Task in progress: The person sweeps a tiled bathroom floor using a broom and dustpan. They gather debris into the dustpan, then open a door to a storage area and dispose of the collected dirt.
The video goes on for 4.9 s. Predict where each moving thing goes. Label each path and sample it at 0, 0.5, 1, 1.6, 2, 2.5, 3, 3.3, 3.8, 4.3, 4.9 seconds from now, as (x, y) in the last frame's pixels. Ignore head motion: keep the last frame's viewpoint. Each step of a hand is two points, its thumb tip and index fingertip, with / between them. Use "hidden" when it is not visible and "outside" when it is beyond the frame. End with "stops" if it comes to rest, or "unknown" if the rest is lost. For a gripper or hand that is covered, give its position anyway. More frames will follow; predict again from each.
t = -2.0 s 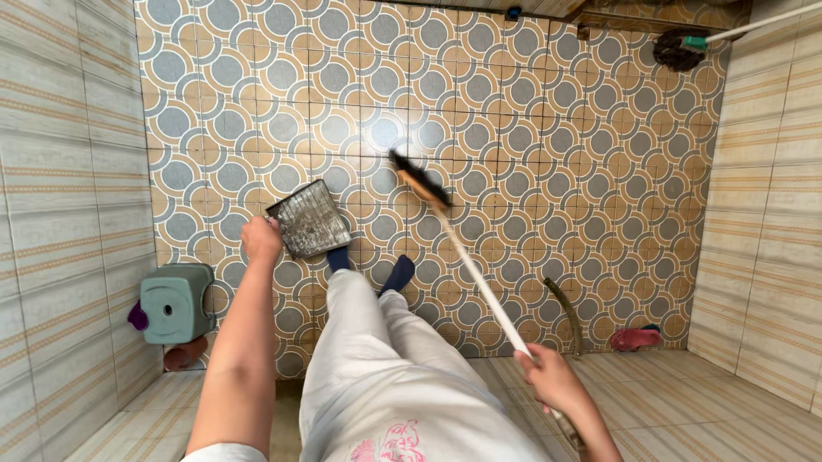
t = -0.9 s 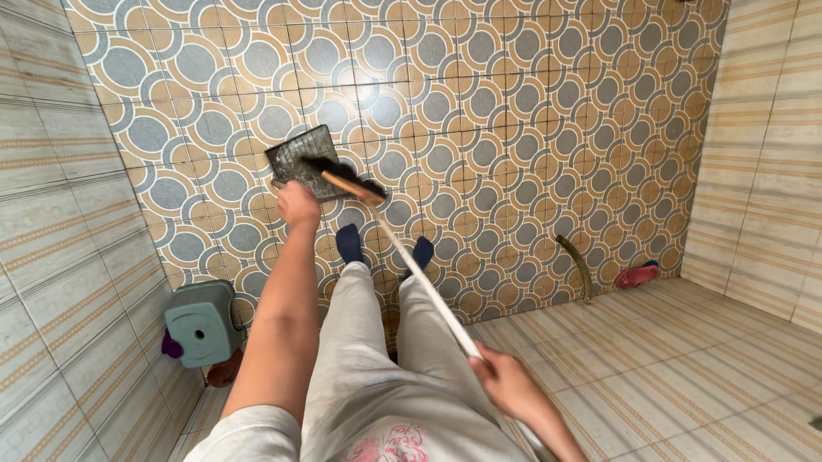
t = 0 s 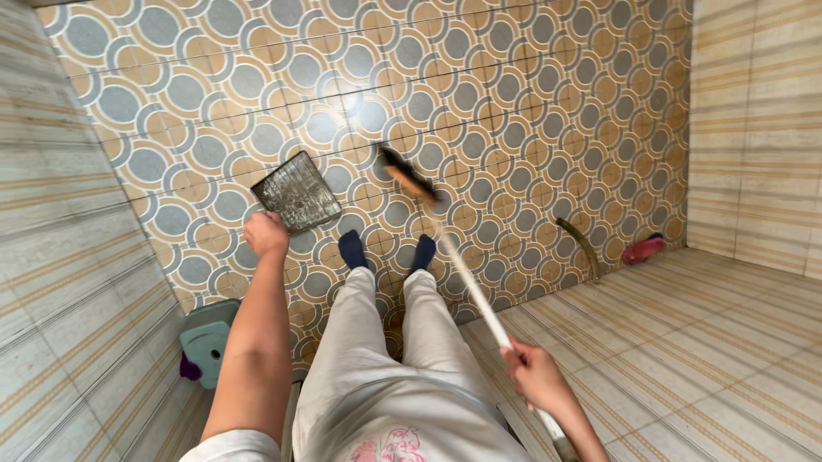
black-bristled broom with white handle: (450, 250) (362, 255) (437, 235) (524, 236) (600, 244) (593, 261) (515, 309) (495, 361) (496, 411) (521, 402) (529, 382)
gray long-handled dustpan: (297, 194) (257, 187) (273, 202) (387, 204) (504, 178) (587, 183) (550, 281) (522, 366) (522, 443) (546, 420) (542, 410)
left hand: (271, 213)/(267, 222) (266, 207)/(267, 211) (253, 233)/(253, 243) (359, 237)/(361, 241) (486, 227)/(489, 228) (539, 223)/(531, 224) (519, 303)/(518, 306) (498, 353)/(492, 355) (504, 412)/(505, 410) (528, 403)/(528, 403) (536, 386)/(539, 382)
right hand: (502, 352)/(496, 342) (418, 328)/(420, 322) (479, 318)/(478, 323) (570, 315)/(549, 314) (584, 273)/(571, 269) (572, 258)/(558, 247) (586, 386)/(566, 370) outside outside outside outside

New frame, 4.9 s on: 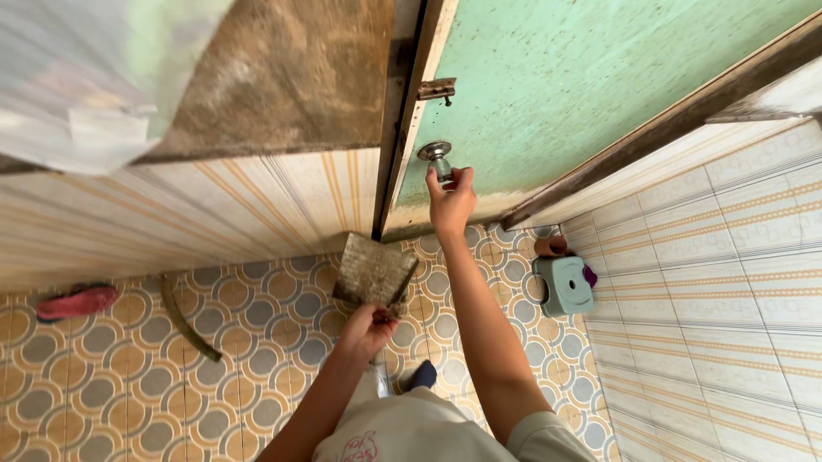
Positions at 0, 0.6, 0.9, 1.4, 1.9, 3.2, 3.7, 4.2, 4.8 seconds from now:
black-bristled broom with white handle: (390, 312) (400, 353) (414, 378) (444, 386) (522, 350) (531, 62) (522, 38) (531, 78) (529, 85)
gray long-handled dustpan: (375, 272) (378, 313) (390, 326) (404, 327) (432, 292) (434, 121) (427, 101) (423, 118) (429, 128)
mint green door: (578, 90) (608, 140) (621, 175) (695, 219) stops
left hand: (381, 303)/(379, 308) (390, 354)/(395, 354) (405, 385)/(406, 381) (426, 386)/(436, 383) (465, 341)/(460, 353) (472, 83)/(469, 89) (471, 61)/(475, 64) (467, 86)/(466, 89) (452, 88)/(458, 100)
right hand: (430, 169)/(451, 173) (437, 314)/(435, 288) (472, 340)/(463, 308) (462, 459)/(452, 443) (548, 371)/(549, 359) (561, 30)/(567, 24) (555, 6)/(562, 3) (550, 48)/(552, 51) (545, 57)/(548, 64)

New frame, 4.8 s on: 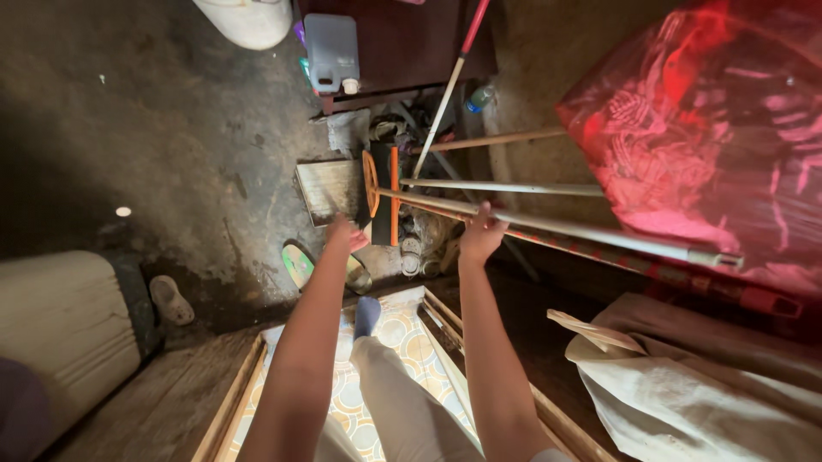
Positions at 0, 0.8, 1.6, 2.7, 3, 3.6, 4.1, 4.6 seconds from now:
black-bristled broom with white handle: (462, 208) (433, 218) (433, 218) (433, 218) (433, 218) (433, 218) hidden hidden
mint green door: (450, 379) (450, 379) (450, 379) (450, 379) outside hidden hidden hidden
left hand: (339, 208)/(352, 221) (393, 326)/(399, 324) outside outside outside outside outside outside
right hand: (484, 203)/(490, 207) (441, 321)/(434, 314) outside outside outside outside outside outside

